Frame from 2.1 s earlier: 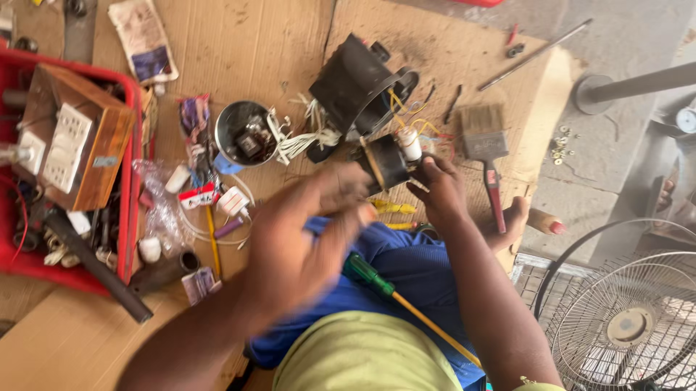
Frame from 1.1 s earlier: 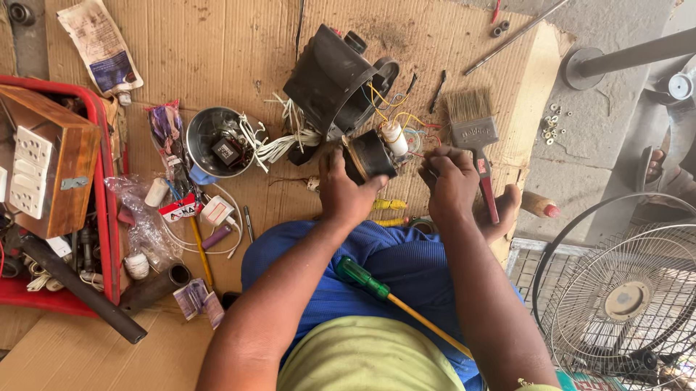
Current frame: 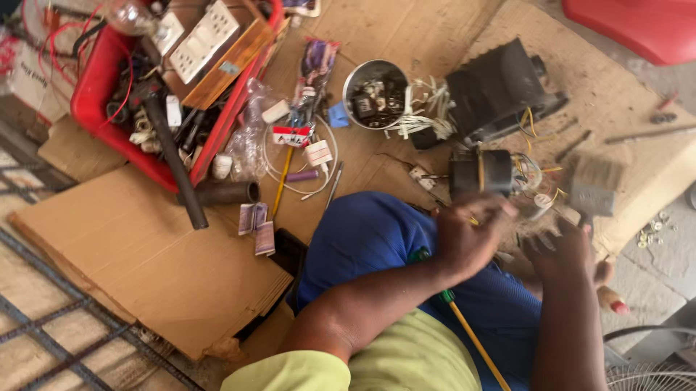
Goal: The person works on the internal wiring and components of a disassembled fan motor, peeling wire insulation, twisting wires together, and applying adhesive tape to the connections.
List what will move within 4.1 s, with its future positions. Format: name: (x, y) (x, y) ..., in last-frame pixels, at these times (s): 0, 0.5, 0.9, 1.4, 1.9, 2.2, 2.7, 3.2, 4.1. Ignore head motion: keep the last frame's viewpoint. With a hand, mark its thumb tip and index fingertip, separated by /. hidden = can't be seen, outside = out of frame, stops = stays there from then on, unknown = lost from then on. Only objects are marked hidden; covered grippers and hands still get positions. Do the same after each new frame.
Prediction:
white capacitor with blue wires: (275, 112) (275, 112) (275, 112) (277, 103) (315, 217) (450, 262) (446, 226) (465, 219) (495, 209)
left hand: (509, 211)/(503, 198) (550, 208)/(539, 192) (337, 134)/(342, 136) (316, 115)/(305, 108) (300, 225)/(308, 209) (467, 264)/(478, 252) (466, 231)/(465, 227) (529, 199)/(519, 201) (535, 187)/(527, 187)
right hand: (572, 208)/(560, 205) (541, 243)/(564, 208) (589, 271)/(578, 270) (607, 291)/(595, 275) (477, 280)/(488, 250) (454, 303)/(455, 274) (573, 176)/(567, 176) (526, 211)/(521, 215) (540, 215)/(533, 205)

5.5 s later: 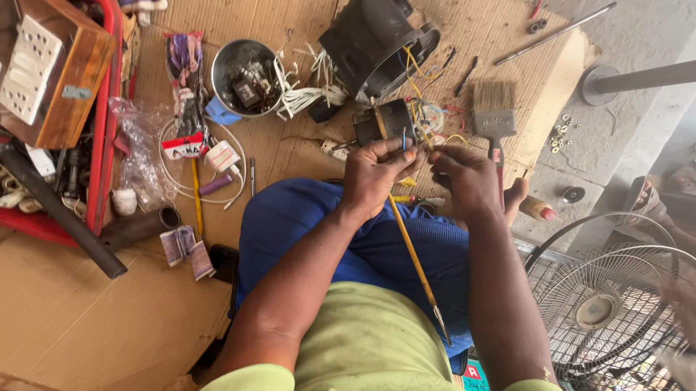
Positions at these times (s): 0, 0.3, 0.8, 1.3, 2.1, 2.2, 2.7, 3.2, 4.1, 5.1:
left hand: (412, 155)/(413, 144) (418, 149)/(421, 144) (426, 157)/(426, 155) (423, 162)/(422, 159) (424, 167)/(427, 168) (419, 169)/(423, 167) (424, 167)/(423, 167) (424, 168)/(423, 172) (426, 162)/(425, 165) (424, 154)/(428, 152)
right hand: (437, 156)/(434, 150) (433, 163)/(432, 157) (432, 166)/(434, 159) (432, 170)/(436, 163) (432, 169)/(437, 165) (430, 168)/(434, 164) (433, 193)/(449, 167) (442, 181)/(447, 171) (436, 179)/(443, 166) (430, 164)/(433, 160)

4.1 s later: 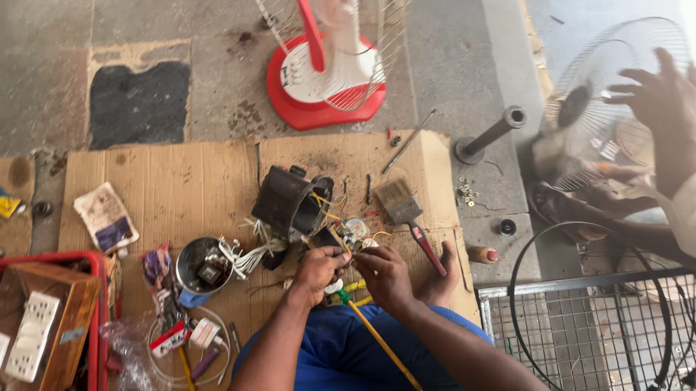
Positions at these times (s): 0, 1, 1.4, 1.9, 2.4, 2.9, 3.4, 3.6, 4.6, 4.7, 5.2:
thin yellow motor wire: (343, 243) (338, 238) (335, 234) (339, 239) (336, 231) (333, 235) (336, 235) stops
right hand: (356, 265)/(355, 254) (350, 255)/(352, 250) (358, 256)/(354, 244) (348, 251)/(346, 254) (507, 232)/(527, 207) (514, 317)/(522, 317) (361, 266)/(362, 247) (351, 259)/(354, 242) (356, 257)/(358, 247) stops

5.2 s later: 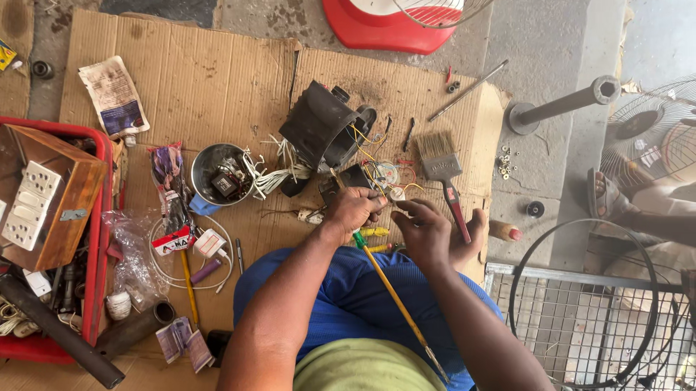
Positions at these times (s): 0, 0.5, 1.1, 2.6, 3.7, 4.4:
black cylindrical fan motor: (350, 181) (350, 181) (350, 181) (364, 183) (367, 191) (369, 186)
left hand: (386, 200)/(387, 203) (385, 199)/(387, 202) (386, 202)/(388, 203) (379, 204)/(379, 177) (375, 193)/(378, 184) (378, 182)/(376, 177)
right hand: (395, 216)/(400, 205) (395, 208)/(391, 210) (397, 206)/(387, 205) (386, 200)/(384, 204) (387, 187)/(383, 201) (409, 178)/(399, 178)

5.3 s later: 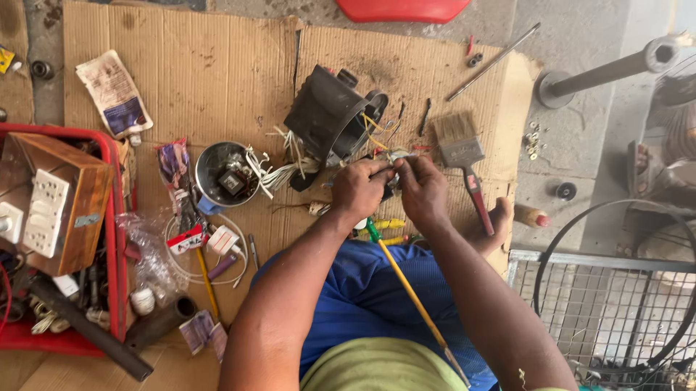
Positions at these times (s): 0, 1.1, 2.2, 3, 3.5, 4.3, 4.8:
black cylindrical fan motor: (380, 177) (356, 193) stops
green tape roll: hidden hidden (430, 226) (429, 222) (409, 241) (413, 221) (444, 216)
thin yellow motor wire: hidden (374, 161) (378, 163) (365, 175) (358, 184) stops
small whitish wrapper scrap: hidden hidden hidden hidden (406, 221) (369, 209) (264, 215)
left hand: (391, 174)/(387, 167) (376, 170)/(377, 167) (378, 169)/(378, 168) (377, 188)/(370, 163) (404, 222)/(406, 205) (359, 207)/(361, 203) (262, 227)/(263, 223)
right hand: (398, 164)/(396, 165) (430, 227)/(427, 220) (416, 242)/(424, 235) (432, 220)/(431, 217) (417, 228)/(415, 219) (418, 218)/(418, 206) (443, 222)/(441, 200)

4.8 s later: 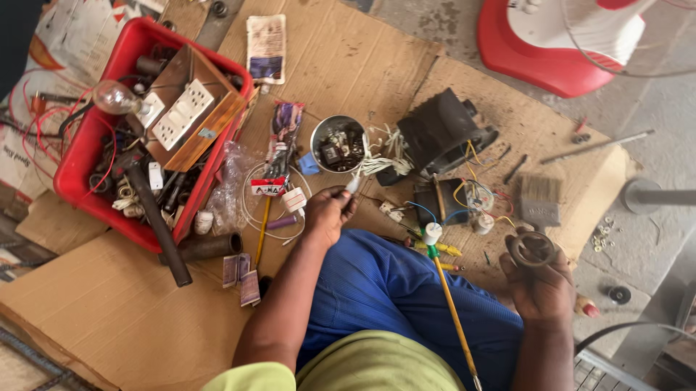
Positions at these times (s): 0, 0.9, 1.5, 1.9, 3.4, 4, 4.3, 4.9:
green tape roll: (533, 249) (504, 241) (501, 248) (489, 247) (478, 242) (480, 239) (478, 236) (466, 242)
left hand: (347, 193)/(349, 190) (379, 204)/(381, 200) (516, 274)/(515, 221) (492, 261)/(510, 228) (486, 236)/(489, 231) (478, 233)/(477, 233) (474, 226)/(479, 220) (455, 233)/(456, 227)
right hand: (530, 254)/(536, 234) (514, 263)/(505, 237) (507, 272)/(494, 251) (492, 267)/(482, 249) (481, 253)/(471, 240) (473, 255)/(468, 241) (474, 250)/(469, 237) (461, 256)/(463, 243)

